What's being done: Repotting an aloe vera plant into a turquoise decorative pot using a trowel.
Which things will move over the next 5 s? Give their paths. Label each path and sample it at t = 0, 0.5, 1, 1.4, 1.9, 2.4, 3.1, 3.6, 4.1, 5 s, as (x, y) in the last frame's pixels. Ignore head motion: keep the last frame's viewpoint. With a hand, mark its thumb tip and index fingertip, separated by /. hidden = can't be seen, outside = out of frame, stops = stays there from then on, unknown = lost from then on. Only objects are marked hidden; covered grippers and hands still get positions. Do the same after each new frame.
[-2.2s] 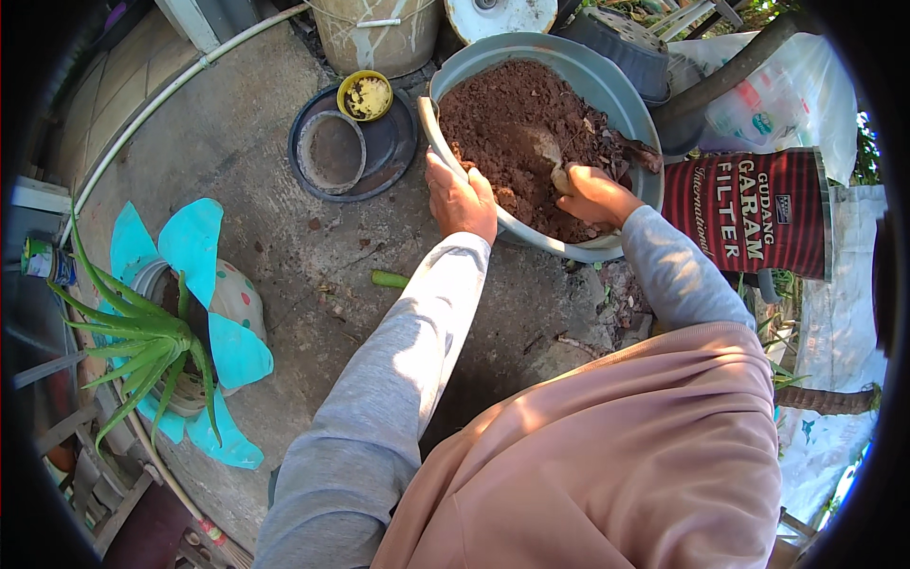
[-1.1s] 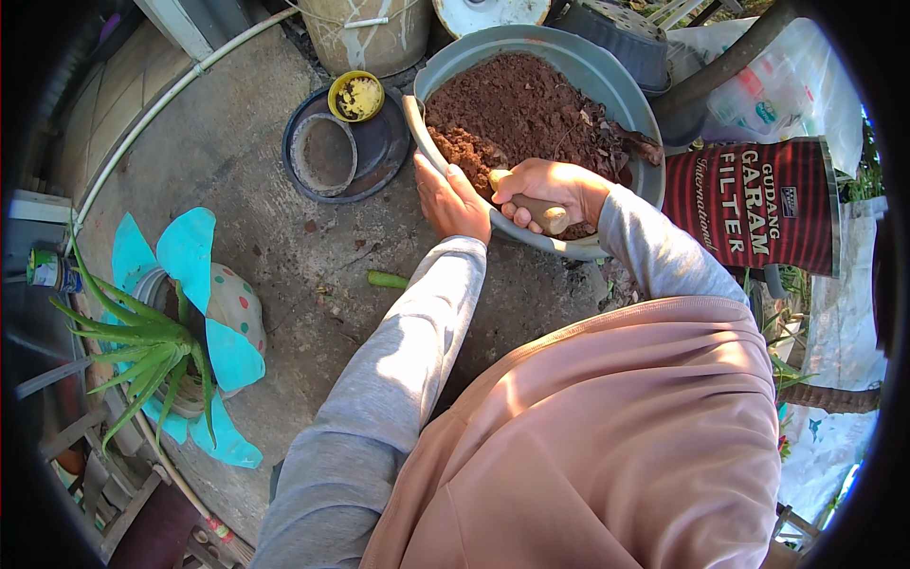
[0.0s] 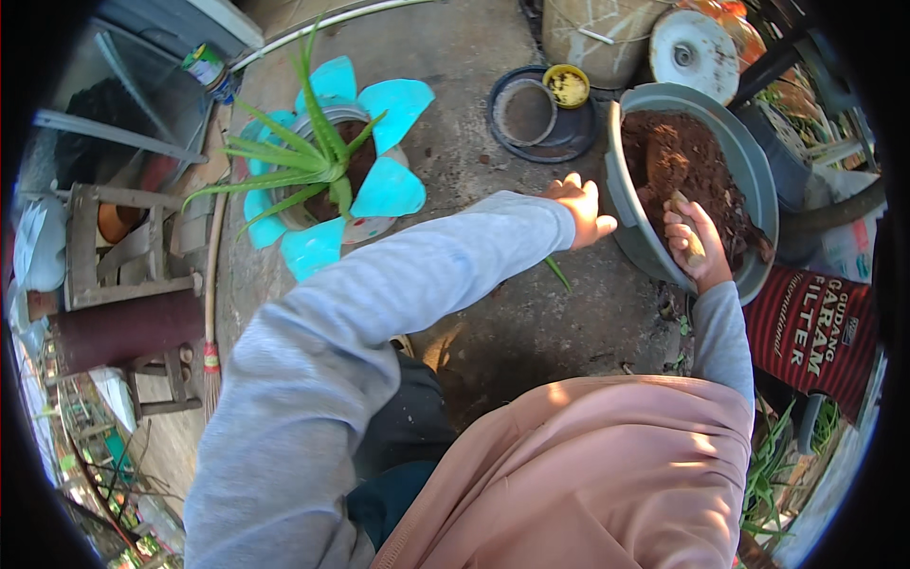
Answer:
wooden-handled trowel: (675, 196) (686, 224) (699, 220) (708, 224) (707, 226) (704, 228) (702, 215) (715, 227) (706, 228) (701, 220)
turquoise flower-shaped pot: (336, 165) (336, 165) (334, 181) (324, 193) (358, 182) (340, 208) (360, 146) (362, 129) stops
aloe vera plant: (326, 171) (326, 171) (330, 174) (324, 182) (359, 173) (336, 187) (355, 123) (337, 119) (352, 118) (341, 117)
left hand: (605, 219)/(577, 180) (271, 241)/(281, 251) (322, 224)/(344, 226) (254, 285)/(272, 292) (271, 188)/(262, 175) (272, 239)/(286, 249) (311, 192)/(318, 201) (278, 73)/(283, 59) (340, 136)/(336, 126) (340, 126)/(342, 104)
right hand: (679, 198)/(668, 202) (699, 226)/(682, 227) (720, 213)/(704, 213) (727, 221)/(714, 222) (724, 215)/(712, 219) (724, 218)/(711, 222) (718, 205)/(704, 207) (723, 219)/(711, 220) (713, 216)/(704, 223) (693, 200)/(691, 202)

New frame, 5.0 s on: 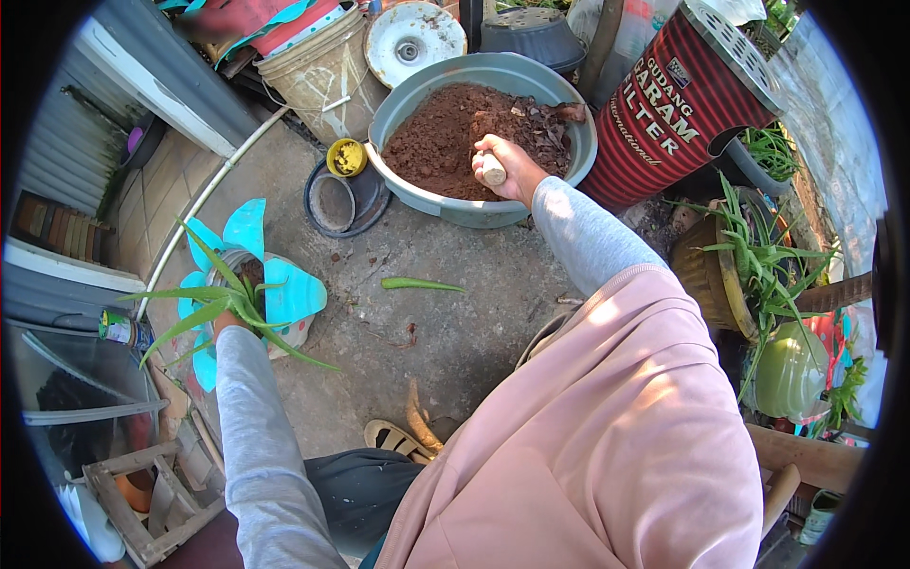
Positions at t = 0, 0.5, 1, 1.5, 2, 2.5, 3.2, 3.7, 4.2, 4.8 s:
wooden-handled trowel: (488, 152) (485, 159) (476, 174) (496, 175) stops
left hand: (238, 308)/(228, 290) (229, 301)/(220, 290) (210, 296)/(202, 289) (191, 172)/(188, 177) (412, 129)/(452, 122) (501, 173)/(476, 114) (397, 120)/(455, 132) (350, 114)/(401, 115) (287, 129)/(357, 104) (388, 137)/(387, 129)
right hand: (477, 145)/(478, 147) (475, 153)/(479, 155) (468, 172)/(473, 176) (509, 127)/(523, 122) (418, 155)/(429, 131) (474, 114)/(428, 140) (514, 101)/(477, 113) (553, 99)/(527, 107) (517, 98)/(506, 103) (510, 122)/(515, 120)

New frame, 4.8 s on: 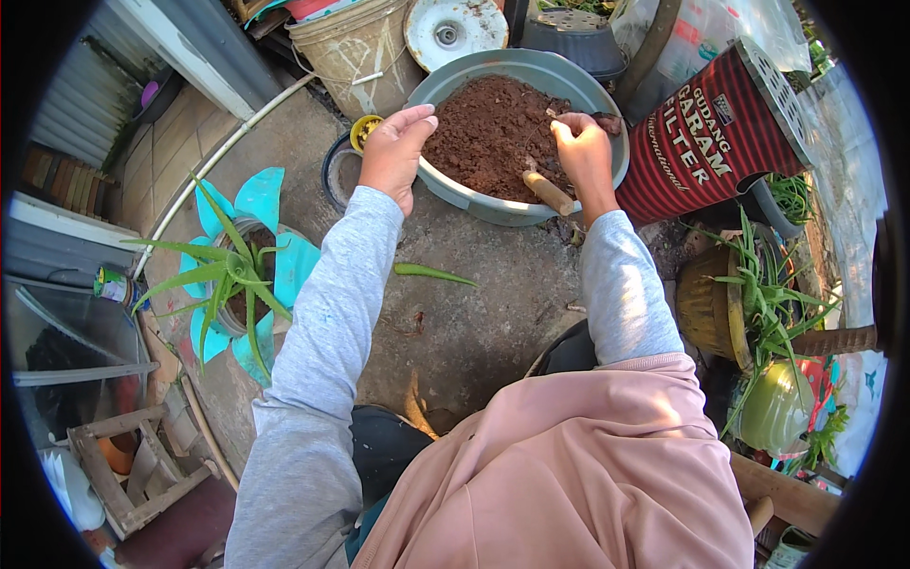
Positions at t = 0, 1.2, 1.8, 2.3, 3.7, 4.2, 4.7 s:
wooden-handled trowel: (533, 176) (533, 176) (533, 176) (533, 176) (537, 158) (533, 133) (314, 170)
left hand: (442, 121)/(440, 112) (240, 300)/(233, 281) (244, 316)/(227, 283) (233, 304)/(219, 281) (240, 271)/(242, 267) (239, 276)/(234, 271) (243, 281)/(236, 274)
right hand: (561, 127)/(565, 125) (462, 175)/(469, 171) (467, 180)/(475, 177) (465, 145)/(453, 142) (541, 166)/(544, 170) (543, 137)/(542, 140) (329, 156)/(341, 164)

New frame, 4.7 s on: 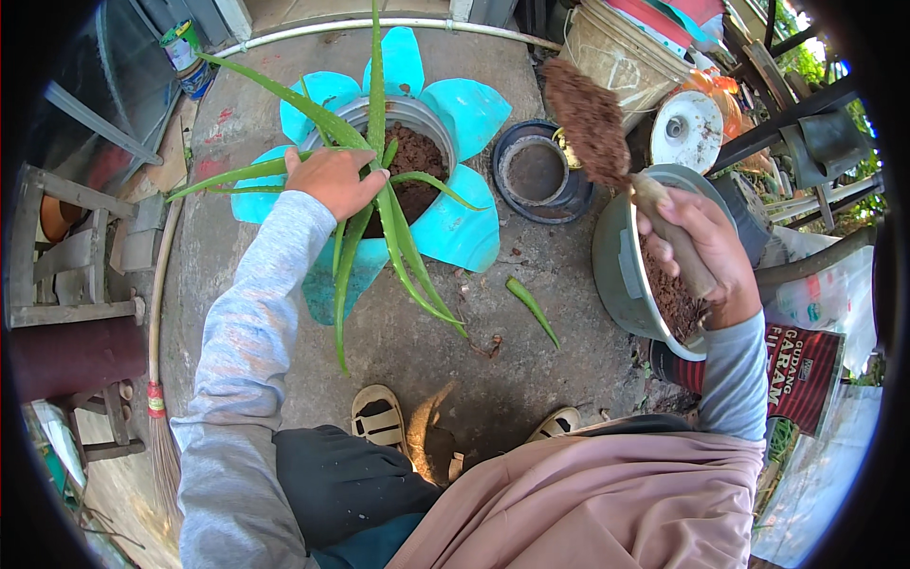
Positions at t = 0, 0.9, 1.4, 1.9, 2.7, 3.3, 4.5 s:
wooden-handled trowel: (636, 185) (424, 142) (450, 136) (427, 152) (425, 141) (424, 161) (713, 267)
left hand: (378, 175)/(364, 155) (380, 183)/(368, 165) (382, 185)/(369, 170) (377, 187)/(363, 180) (379, 189)/(364, 177) (374, 188)/(363, 168) (359, 159)/(350, 146)
right hand: (666, 196)/(646, 200) (448, 158)/(458, 152) (483, 159)/(488, 155) (454, 168)/(456, 166) (452, 164)/(454, 160) (444, 167)/(462, 167) (714, 278)/(708, 274)

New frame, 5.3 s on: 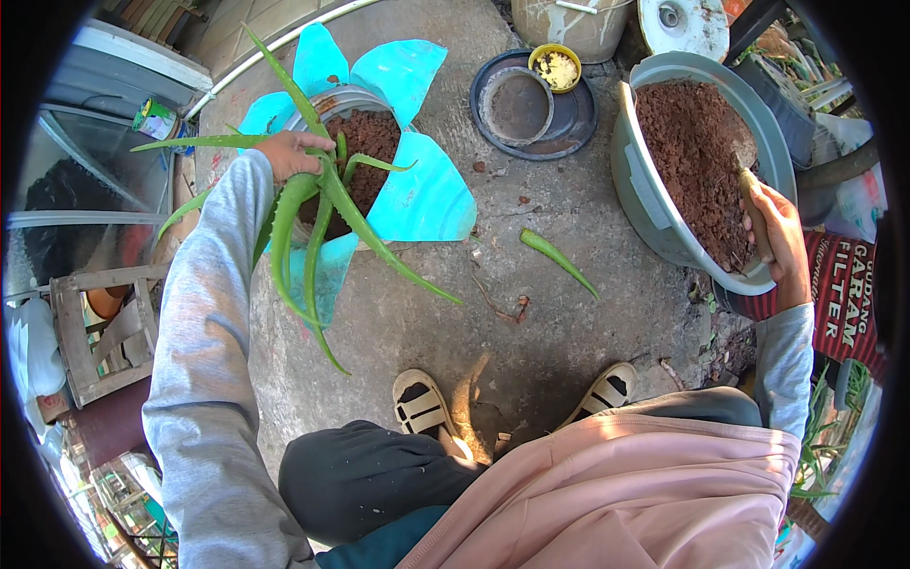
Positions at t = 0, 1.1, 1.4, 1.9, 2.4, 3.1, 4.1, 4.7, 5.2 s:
wooden-handled trowel: (745, 172) (699, 185) (712, 232) (684, 191) (697, 193) (749, 159) (366, 117) (369, 107) (361, 115)
left hand: (321, 170)/(327, 146) (308, 161)/(300, 156) (304, 162)/(297, 158) (306, 161)/(298, 156) (300, 158)/(295, 156) (324, 159)/(314, 156) (338, 169)/(321, 160) (337, 169)/(308, 156) (339, 168)/(309, 157)
right hand: (753, 187)/(743, 181) (706, 198)/(708, 194) (716, 247)/(719, 258) (687, 191)/(687, 218) (713, 194)/(698, 202) (776, 167)/(751, 170) (385, 129)/(392, 113) (404, 117)/(403, 89) (380, 112)/(396, 106)

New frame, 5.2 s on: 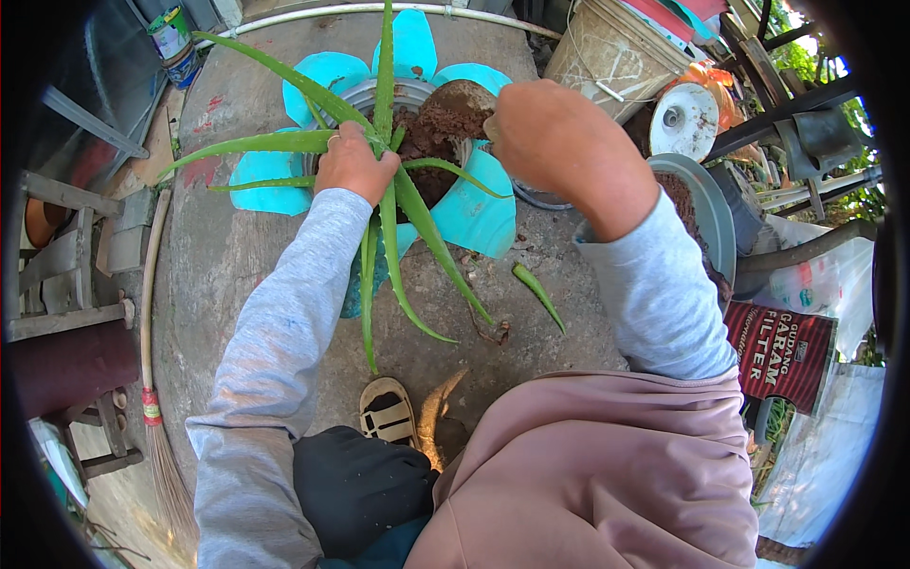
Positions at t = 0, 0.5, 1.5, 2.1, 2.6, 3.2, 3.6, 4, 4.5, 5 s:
wooden-handled trowel: (485, 119) (427, 118) (615, 112) (697, 247) (655, 237) (701, 252) (694, 231) (639, 244) (690, 244) (660, 265)
aloe vera plant: (375, 147) (376, 146) (380, 143) (393, 138) stops
left hand: (387, 155)/(354, 132) (391, 157)/(357, 137) (386, 141)/(357, 132) (562, 144)/(546, 91) (621, 282)/(604, 226) (634, 242)/(605, 210) (634, 247)/(604, 212) (614, 243)/(590, 217) (618, 239)/(596, 222) (616, 238)/(596, 224)
right hand: (510, 127)/(515, 127) (434, 131)/(449, 133) (656, 145)/(644, 123) (690, 262)/(695, 262) (655, 271)/(655, 262) (696, 272)/(700, 266) (687, 268)/(687, 264) (632, 279)/(634, 268) (680, 263)/(682, 261) (661, 294)/(660, 287)

